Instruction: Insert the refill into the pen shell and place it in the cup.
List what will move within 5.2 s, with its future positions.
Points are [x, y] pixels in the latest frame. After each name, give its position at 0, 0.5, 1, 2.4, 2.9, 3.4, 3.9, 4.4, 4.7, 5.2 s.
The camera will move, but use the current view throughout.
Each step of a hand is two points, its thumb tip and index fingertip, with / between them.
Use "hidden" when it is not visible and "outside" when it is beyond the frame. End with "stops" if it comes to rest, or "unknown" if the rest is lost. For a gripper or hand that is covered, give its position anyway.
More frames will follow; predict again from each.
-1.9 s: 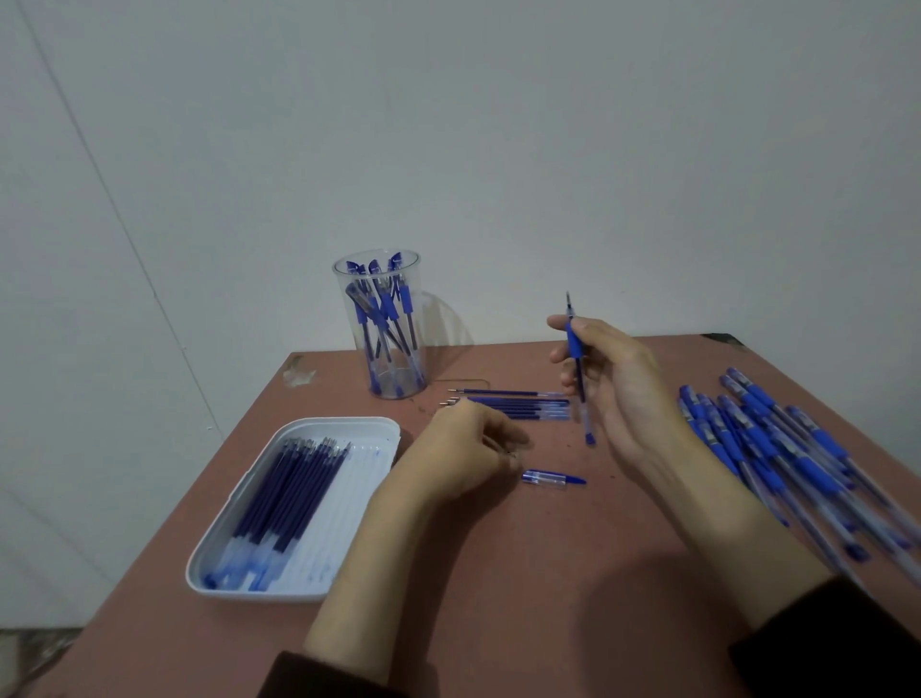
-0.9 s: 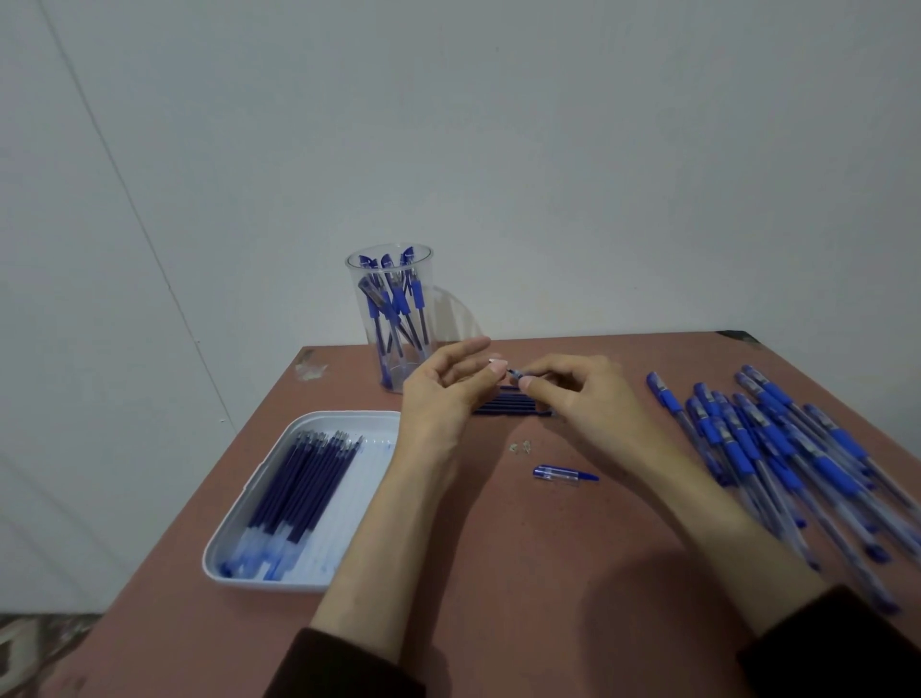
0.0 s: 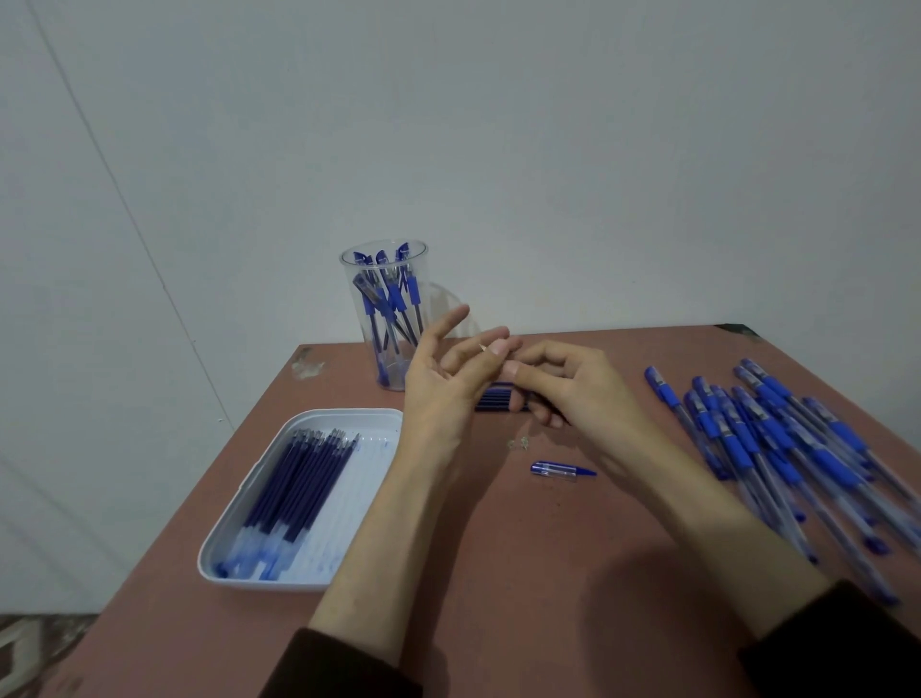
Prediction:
clear pen with blue grip: [544, 393] [544, 398] [551, 397] [597, 361] [579, 381] [568, 387] [568, 385] [574, 380] [559, 369] [407, 160]
clear pen cap with blue clip: [561, 471] [561, 471] [561, 471] [490, 378] [493, 381] [500, 385] [517, 384] [525, 378] [514, 346] [429, 92]
small metal pen tip: [488, 348] [494, 340] [501, 337] [534, 347] [519, 384] [508, 387] hidden hidden hidden hidden
left hand: [507, 347]/[479, 307] [517, 330]/[518, 347] [511, 337]/[526, 355] [500, 389]/[493, 373] [497, 395]/[496, 375] [513, 399]/[512, 377] [537, 404]/[540, 374] [533, 387]/[537, 366] [509, 367]/[505, 332] [427, 311]/[343, 275]
right hand: [505, 364]/[499, 375] [507, 357]/[500, 369] [514, 349]/[506, 369] [573, 354]/[545, 348] [550, 385]/[523, 379] [537, 388]/[517, 362] [500, 374]/[518, 388] [507, 365]/[527, 371] [511, 351]/[505, 356] [412, 129]/[409, 126]

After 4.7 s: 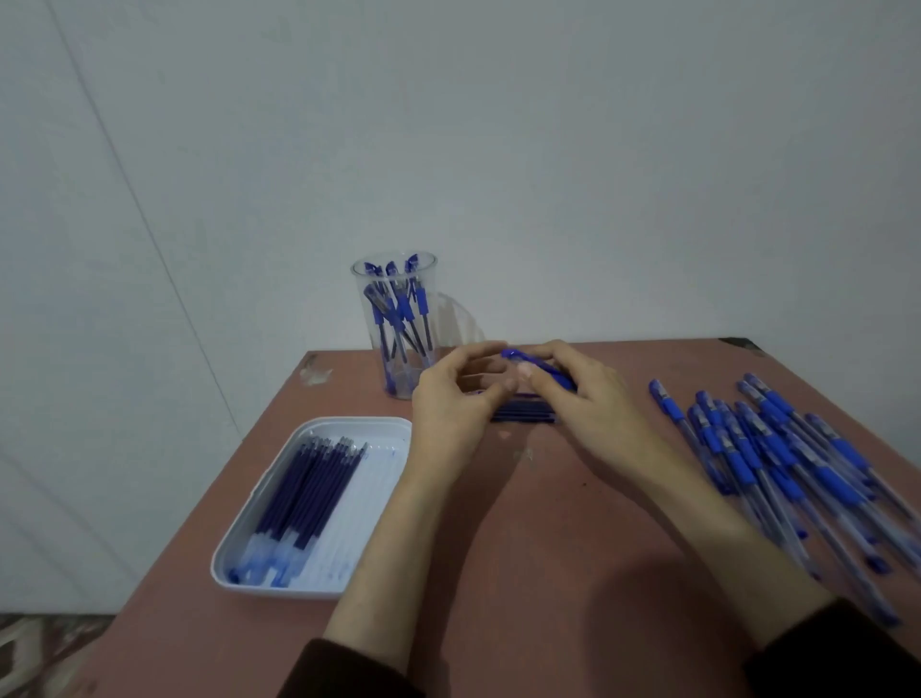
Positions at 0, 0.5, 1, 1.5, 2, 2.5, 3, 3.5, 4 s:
clear pen with blue grip: [564, 381] [420, 177] [407, 309] [408, 319] hidden hidden hidden hidden hidden
clear pen cap with blue clip: [521, 358] [442, 112] [399, 258] [390, 269] hidden hidden hidden hidden hidden
clear pen with blue grip: [688, 433] hidden hidden hidden hidden [704, 435] [592, 388] [585, 413] [619, 409]
clear pen cap with blue clip: [658, 390] hidden hidden hidden hidden [664, 393] [526, 356] [512, 408] [501, 402]
left hand: [516, 378]/[512, 345] [435, 321]/[353, 284] [434, 322]/[376, 287] [435, 320]/[367, 283] [524, 367]/[525, 363] [558, 411]/[570, 399] [501, 379]/[507, 335] [510, 401]/[525, 376] [512, 397]/[522, 380]
right hand: [518, 363]/[511, 367] [424, 146]/[422, 144] [408, 258]/[393, 239] [398, 258]/[385, 247] [562, 357]/[568, 360] [674, 396]/[704, 400] [554, 371]/[539, 362] [523, 396]/[512, 388] [554, 406]/[554, 387]

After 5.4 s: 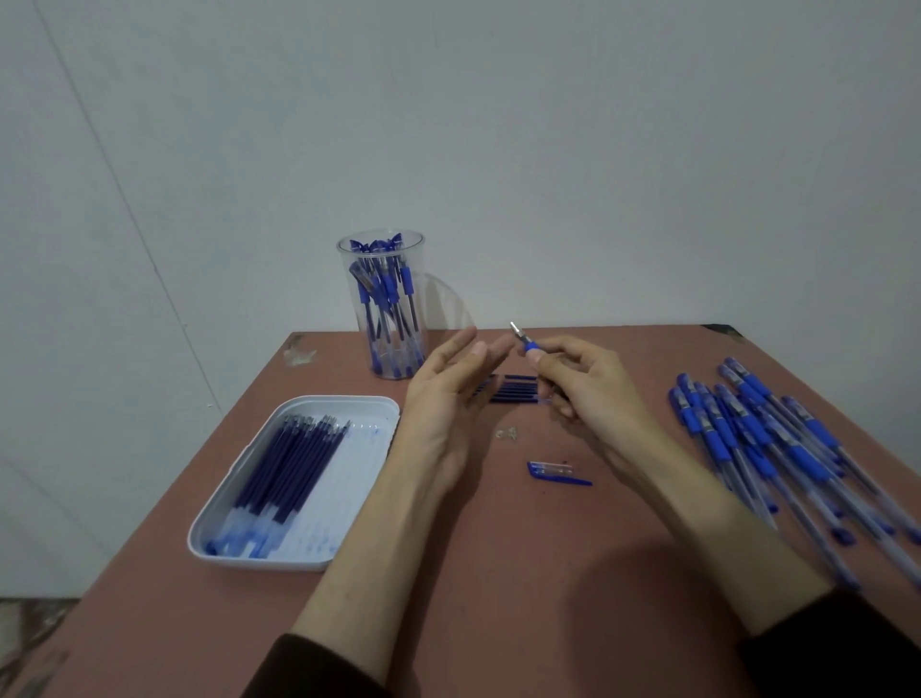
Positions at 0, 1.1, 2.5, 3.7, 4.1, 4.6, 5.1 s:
clear pen with blue grip: [558, 377] [587, 379] [623, 364] [551, 369] [544, 401] [552, 404] [552, 405]
small metal pen tip: [517, 330] [512, 430] stops
blue ink refill: hidden [537, 350] [482, 354] hidden hidden hidden hidden
left hand: [488, 350]/[483, 329] [516, 426]/[523, 395] [435, 338]/[438, 339] [435, 349]/[435, 332] [370, 367]/[386, 362] [324, 448]/[313, 453] [312, 448]/[307, 445]
right hand: [529, 352]/[518, 354] [549, 362]/[544, 354] [566, 341]/[566, 344] [508, 366]/[507, 372] [497, 386]/[503, 406] stops

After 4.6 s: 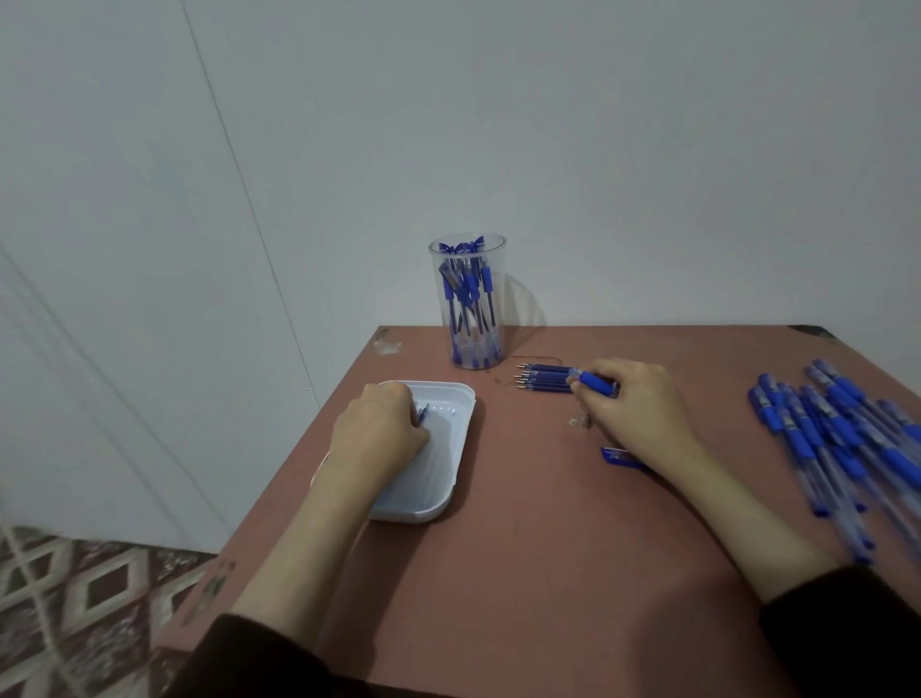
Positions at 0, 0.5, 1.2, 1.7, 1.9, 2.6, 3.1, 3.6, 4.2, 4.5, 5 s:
clear pen with blue grip: [626, 396] [626, 397] [630, 385] [631, 383] [631, 382] [641, 364] [630, 373] [621, 374] [606, 395] stops
small metal pen tip: [587, 422] [587, 422] [587, 422] [587, 422] [587, 422] [586, 415] [544, 339] [560, 348] [557, 336] stops
blue ink refill: hidden hidden [501, 345] [500, 345] [501, 345] [640, 357] [580, 350] hidden hidden hidden hidden
left hand: [415, 425]/[405, 429] [407, 423]/[402, 421] [480, 333]/[478, 330] [477, 335]/[475, 330] [482, 334]/[478, 330] [587, 413]/[595, 396] [546, 342]/[551, 338] [562, 352]/[572, 346] [575, 326]/[584, 336] [565, 335]/[577, 349] [573, 333]/[579, 343]
right hand: [578, 379]/[580, 399] [578, 377]/[580, 397] [583, 373]/[575, 371] [582, 372]/[573, 368] [583, 373]/[574, 364] [629, 325]/[608, 319] [593, 361]/[581, 358] [582, 361]/[568, 370] [572, 352]/[570, 383] [579, 349]/[563, 370] [576, 349]/[564, 374]

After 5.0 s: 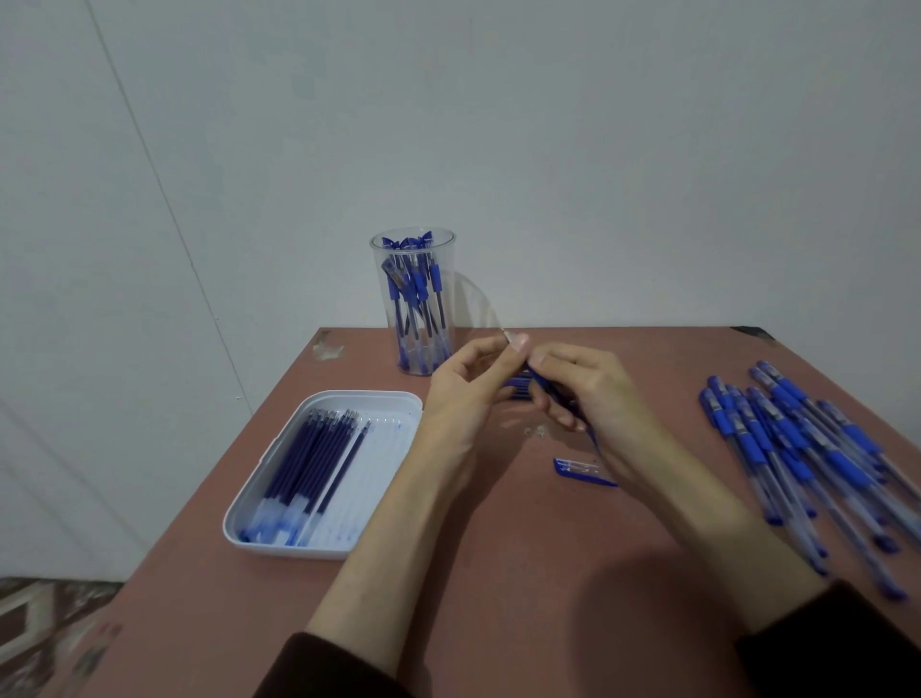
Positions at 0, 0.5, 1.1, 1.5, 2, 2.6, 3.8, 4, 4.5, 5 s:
clear pen with blue grip: [564, 402] [561, 408] [605, 369] [598, 369] [583, 381] [581, 385] [426, 227] [432, 259] [431, 301] hidden
clear pen cap with blue clip: [583, 471] [583, 471] [570, 464] [491, 382] [510, 383] [508, 387] [416, 168] [429, 203] [421, 241] hidden
small metal pen tip: [509, 337] [510, 343] [554, 340] [533, 364] [520, 382] hidden hidden hidden hidden hidden
left hand: [527, 338]/[534, 348] [530, 346]/[539, 349] [576, 461]/[574, 449] [504, 383]/[500, 373] [513, 389]/[512, 373] [522, 388]/[521, 374] [446, 275]/[361, 214] [444, 275]/[363, 218] [451, 267]/[357, 212] [605, 400]/[621, 375]
right hand: [531, 354]/[517, 382] [531, 366]/[514, 386] [571, 355]/[562, 352] [558, 370]/[542, 356] [547, 379]/[528, 361] [551, 382]/[531, 380] [436, 207]/[417, 147] [440, 239]/[416, 189] [430, 217]/[409, 199] [643, 379]/[662, 382]

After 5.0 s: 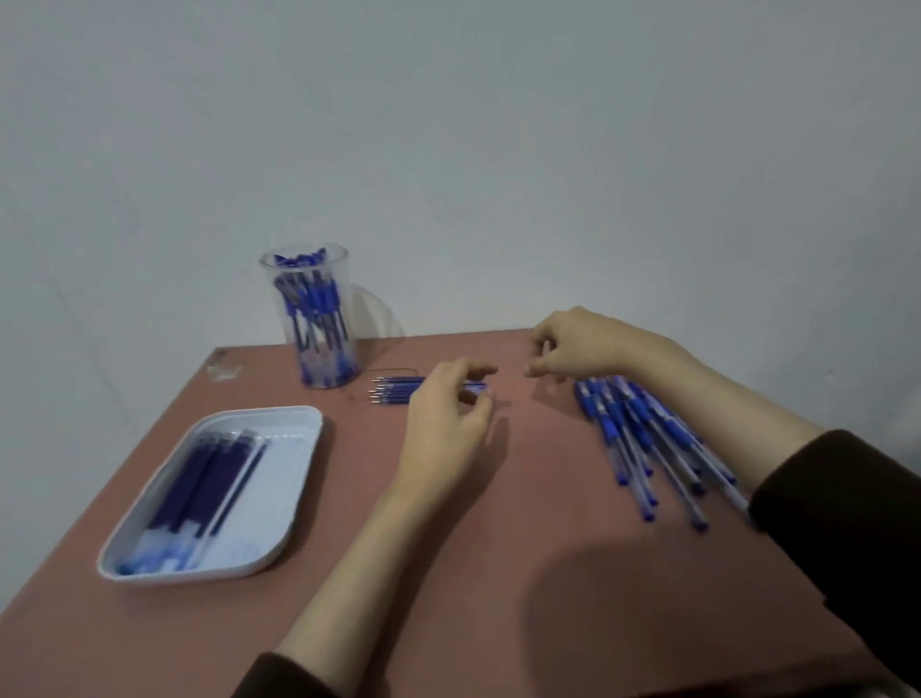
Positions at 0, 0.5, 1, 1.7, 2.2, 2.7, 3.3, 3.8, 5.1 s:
clear pen with blue grip: hidden hidden [615, 437] [489, 392] [495, 397] [485, 394] [463, 413] [463, 397] [531, 378]
clear pen cap with blue clip: hidden hidden hidden [423, 393] [427, 399] [474, 468] stops
small metal pen tip: hidden hidden hidden hidden [447, 396] [437, 352] [404, 359] [410, 363] [436, 439]
left hand: [487, 396]/[499, 372] [506, 408]/[522, 384] [500, 408]/[518, 385] [418, 386]/[423, 354] [420, 393]/[424, 387] [441, 380]/[455, 366] [420, 357]/[414, 351] [424, 368]/[412, 346] [447, 447]/[453, 425]
right hand: [522, 374]/[536, 376] [598, 402]/[616, 395] [595, 413]/[614, 403] [440, 390]/[443, 391] [431, 399]/[439, 378] [455, 366]/[438, 373] [426, 379]/[411, 379] [426, 380]/[423, 373] [491, 376]/[490, 365]

